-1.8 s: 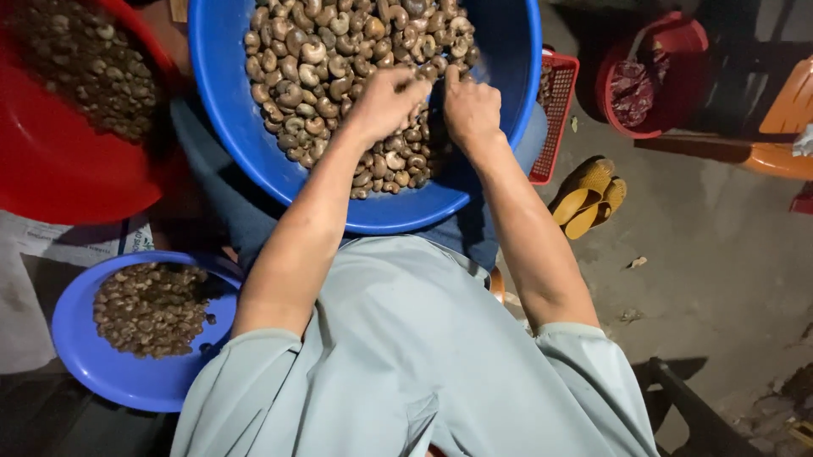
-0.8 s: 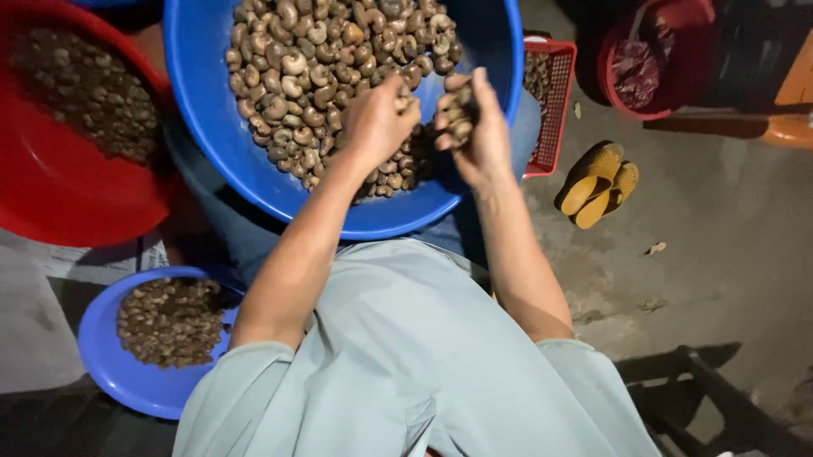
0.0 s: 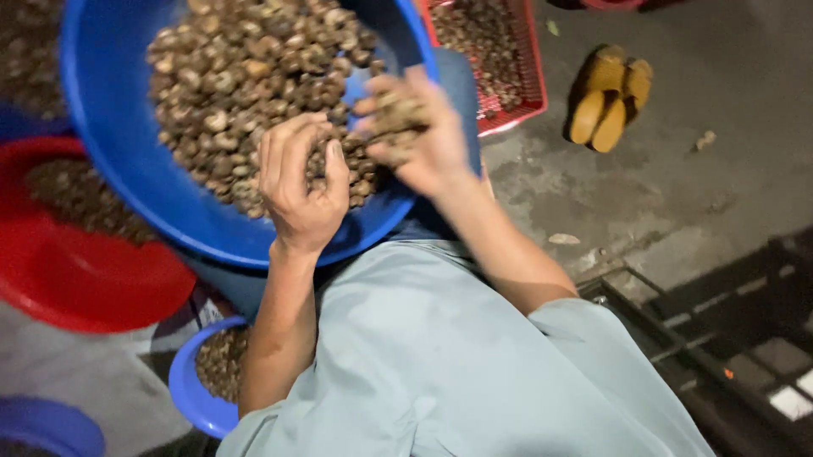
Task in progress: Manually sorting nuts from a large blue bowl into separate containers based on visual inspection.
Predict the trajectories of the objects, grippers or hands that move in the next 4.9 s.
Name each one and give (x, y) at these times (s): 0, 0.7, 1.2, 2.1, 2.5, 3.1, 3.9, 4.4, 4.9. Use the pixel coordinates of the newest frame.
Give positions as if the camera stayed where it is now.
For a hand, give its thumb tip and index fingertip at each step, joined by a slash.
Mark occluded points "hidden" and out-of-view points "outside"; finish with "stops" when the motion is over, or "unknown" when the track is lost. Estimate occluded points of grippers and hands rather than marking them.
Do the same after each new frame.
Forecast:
handful of brown cashews: (398, 121) (519, 79) hidden hidden hidden hidden hidden hidden hidden
left hand: (328, 139)/(333, 128) (348, 202)/(350, 183) (339, 152)/(348, 120) (315, 188)/(322, 188) (324, 181)/(316, 169) (314, 196)/(325, 191) (312, 165)/(313, 147) (339, 124)/(342, 119) (274, 106)/(281, 102)
right hand: (419, 65)/(373, 81) (561, 53)/(544, 73) (456, 92)/(454, 68) (385, 134)/(364, 116) (347, 163)/(346, 157) (430, 84)/(399, 55) (351, 113)/(346, 97) (420, 43)/(387, 38) (348, 120)/(351, 111)

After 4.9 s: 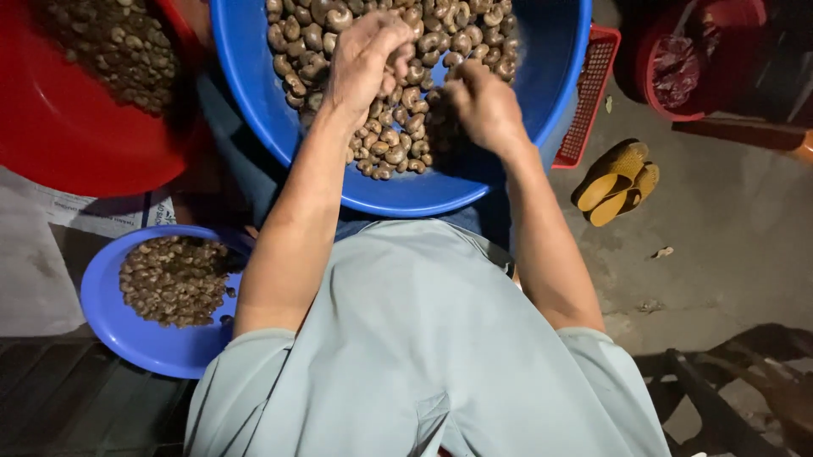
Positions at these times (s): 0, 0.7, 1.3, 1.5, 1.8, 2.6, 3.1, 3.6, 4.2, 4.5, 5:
handful of brown cashews: hidden hidden hidden (486, 90) (531, 88) hidden hidden hidden (534, 96) (556, 110) (528, 123)
left hand: (406, 33)/(410, 33) (407, 91)/(413, 71) (399, 67)/(404, 65) (418, 74)/(416, 75) (417, 71)/(417, 78) (396, 70)/(401, 81) (394, 99)/(394, 93) (403, 84)/(407, 81) (431, 80)/(422, 82) (412, 73)/(410, 75) (416, 38)/(418, 52)
right hand: (453, 88)/(456, 80) (482, 71)/(494, 57) (437, 88)/(451, 69) (489, 61)/(480, 68) (554, 42)/(532, 70) (447, 129)/(463, 127) (464, 100)/(457, 102) (451, 115)/(463, 111) (547, 62)/(535, 83) (574, 64)/(560, 89) (448, 156)/(459, 151)

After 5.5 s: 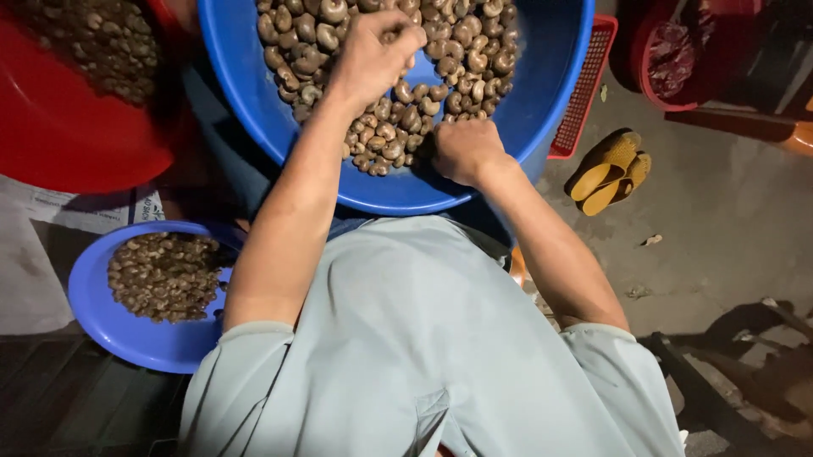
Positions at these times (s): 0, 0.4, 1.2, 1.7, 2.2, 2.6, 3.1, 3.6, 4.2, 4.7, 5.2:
large blue plastic bowl of cashews: (395, 29) (395, 29) (395, 29) (395, 29) (395, 29) (400, 13) (368, 17) (417, 17) outside (413, 1) (398, 18)
handful of brown cashews: (497, 133) (476, 143) (522, 106) (489, 117) (443, 143) (627, 126) hidden hidden hidden hidden hidden
left hand: (418, 40)/(422, 47) (425, 54)/(419, 45) (411, 67)/(409, 65) (432, 42)/(424, 49) (466, 141)/(463, 122) (386, 151)/(382, 143) (379, 147)/(368, 143) (405, 152)/(388, 158) (390, 120)/(388, 105) (400, 140)/(387, 134) (387, 146)/(383, 127)
right hand: (443, 154)/(457, 150) (465, 132)/(461, 128) (563, 65)/(521, 63) (529, 76)/(481, 79) (453, 90)/(419, 100) (673, 103)/(644, 95) (542, 132)/(537, 136) (627, 94)/(634, 83) (496, 130)/(503, 126) (503, 76)/(507, 68) (488, 77)/(490, 72)

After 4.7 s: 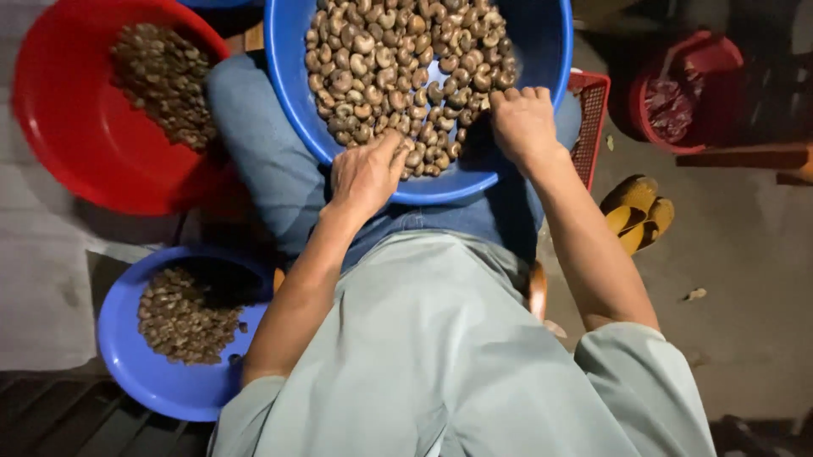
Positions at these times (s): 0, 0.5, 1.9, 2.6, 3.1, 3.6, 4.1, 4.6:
left hand: (407, 154)/(396, 151) (396, 156)/(392, 140) (493, 120)/(487, 122) (442, 77)/(445, 81) (395, 116)/(407, 111) (400, 120)/(418, 104) (408, 118)/(415, 111) (407, 115)/(411, 81)
right hand: (497, 112)/(500, 105) (484, 113)/(485, 109) (581, 129)/(564, 142) (578, 125)/(562, 136) (493, 102)/(498, 71) (456, 152)/(469, 147) (463, 120)/(467, 113) (459, 70)/(466, 59)

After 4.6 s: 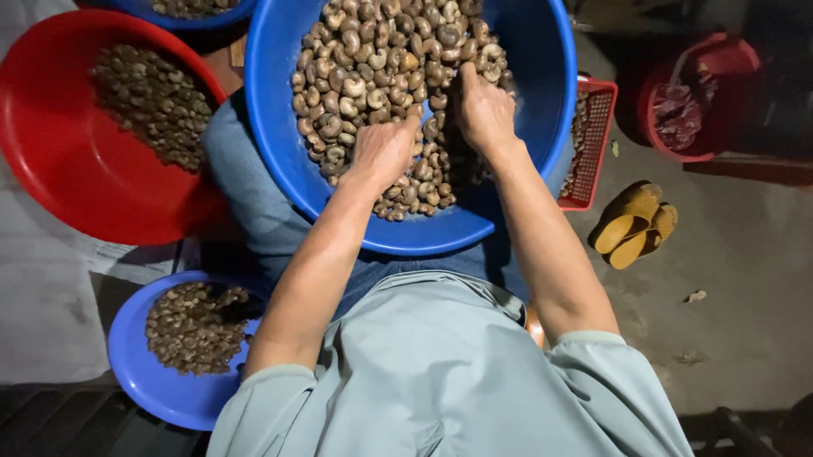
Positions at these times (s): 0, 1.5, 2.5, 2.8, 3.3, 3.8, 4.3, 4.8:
left hand: (408, 139)/(412, 104) (384, 142)/(383, 133) (381, 157)/(386, 141) (377, 129)/(377, 138) (393, 140)/(390, 138) (389, 167)/(398, 151) (396, 146)/(396, 141) (400, 145)/(396, 140)
right hand: (463, 91)/(470, 79) (447, 125)/(443, 97) (434, 120)/(443, 119) (438, 124)/(441, 119) (430, 149)/(433, 140) (455, 122)/(452, 113) (431, 140)/(422, 120) (426, 135)/(428, 125)

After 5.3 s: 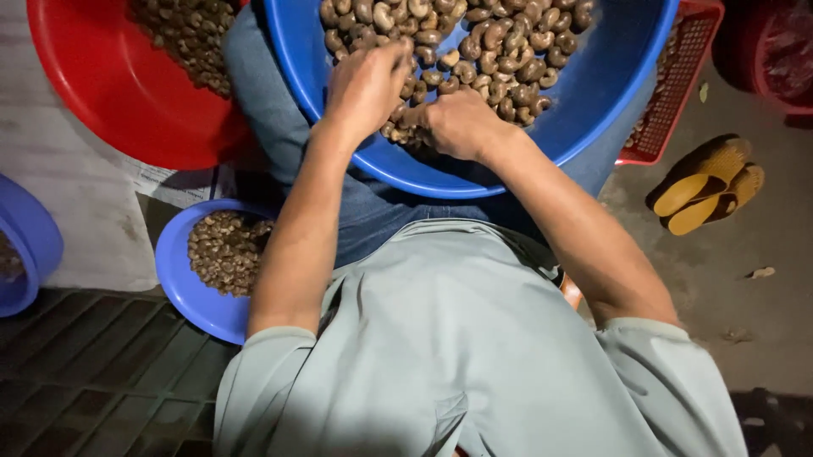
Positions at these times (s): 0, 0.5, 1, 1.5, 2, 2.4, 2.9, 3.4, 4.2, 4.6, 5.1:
small bunch of brown cashews: hidden hidden hidden hidden hidden hidden (409, 92) (402, 75) hidden hidden hidden
left hand: (404, 66)/(407, 56) (381, 137)/(380, 133) (406, 119)/(405, 130) (413, 86)/(414, 79) (398, 127)/(402, 120) (391, 136)/(377, 131) (414, 66)/(442, 66) (414, 54)/(422, 55) (394, 70)/(396, 66) (373, 79)/(377, 80) (382, 96)/(379, 88)
right hand: (434, 131)/(407, 122) (461, 110)/(446, 91) (586, 28)/(557, 50) (473, 117)/(481, 123) (517, 67)/(514, 57) (515, 62)/(511, 60) (485, 127)/(475, 108) (453, 112)/(450, 96) (437, 99)/(445, 83) (428, 91)/(439, 78) (444, 95)/(447, 81)

